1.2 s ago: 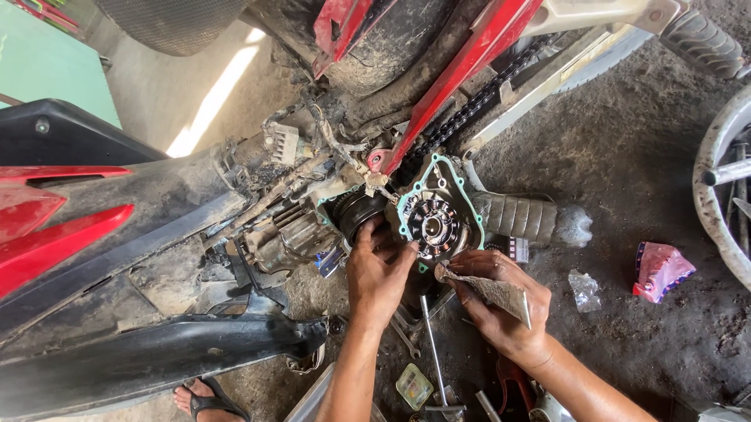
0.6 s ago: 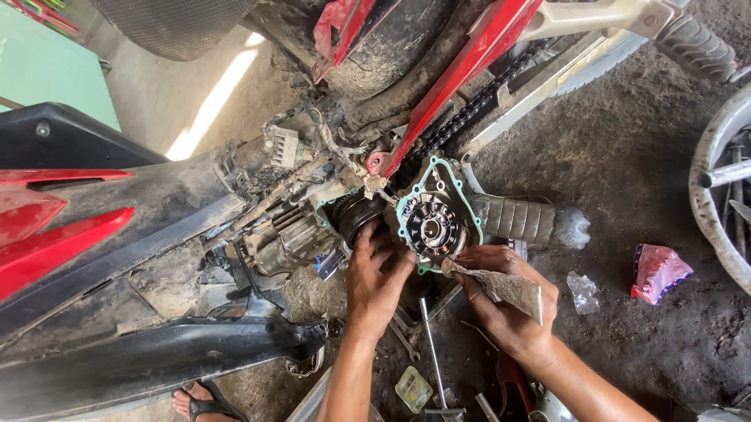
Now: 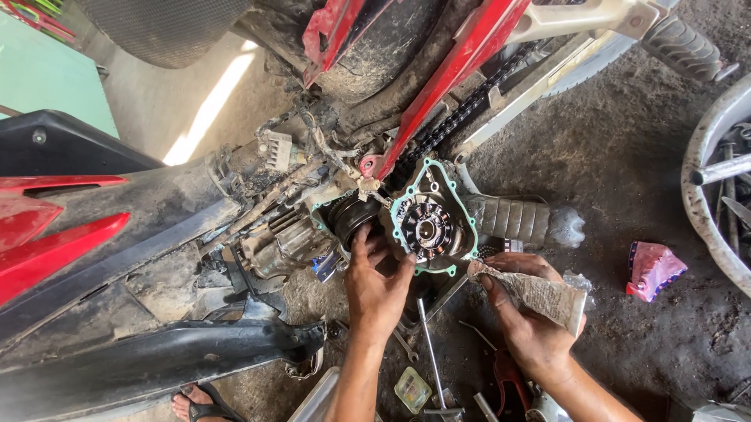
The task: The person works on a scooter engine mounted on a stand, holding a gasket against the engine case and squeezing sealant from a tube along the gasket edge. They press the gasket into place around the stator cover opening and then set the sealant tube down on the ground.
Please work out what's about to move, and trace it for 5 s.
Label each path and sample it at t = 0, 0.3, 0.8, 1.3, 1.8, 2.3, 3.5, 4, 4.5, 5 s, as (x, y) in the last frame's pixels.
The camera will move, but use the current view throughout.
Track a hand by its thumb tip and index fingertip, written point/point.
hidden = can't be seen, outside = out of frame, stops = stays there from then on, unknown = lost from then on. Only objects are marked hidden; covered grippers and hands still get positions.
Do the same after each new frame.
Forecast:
crumpled silver sealant tube: (537, 294) (537, 296) (504, 278) (477, 272) (475, 267) (565, 279) (567, 296) (572, 296) (578, 292) (630, 277)
left hand: (414, 261)/(367, 223) (410, 254)/(369, 223) (399, 245)/(366, 230) (411, 260)/(364, 226) (409, 258)/(365, 225) (406, 242)/(364, 227) (411, 257)/(363, 231) (420, 263)/(360, 231) (430, 275)/(358, 231) (383, 349)/(328, 315)
right hand: (489, 281)/(498, 269) (490, 283)/(500, 270) (463, 271)/(470, 254) (442, 266)/(447, 251) (440, 261)/(444, 245) (518, 267)/(531, 257) (529, 287)/(540, 274) (533, 287)/(543, 274) (540, 286)/(553, 276) (609, 284)/(607, 281)

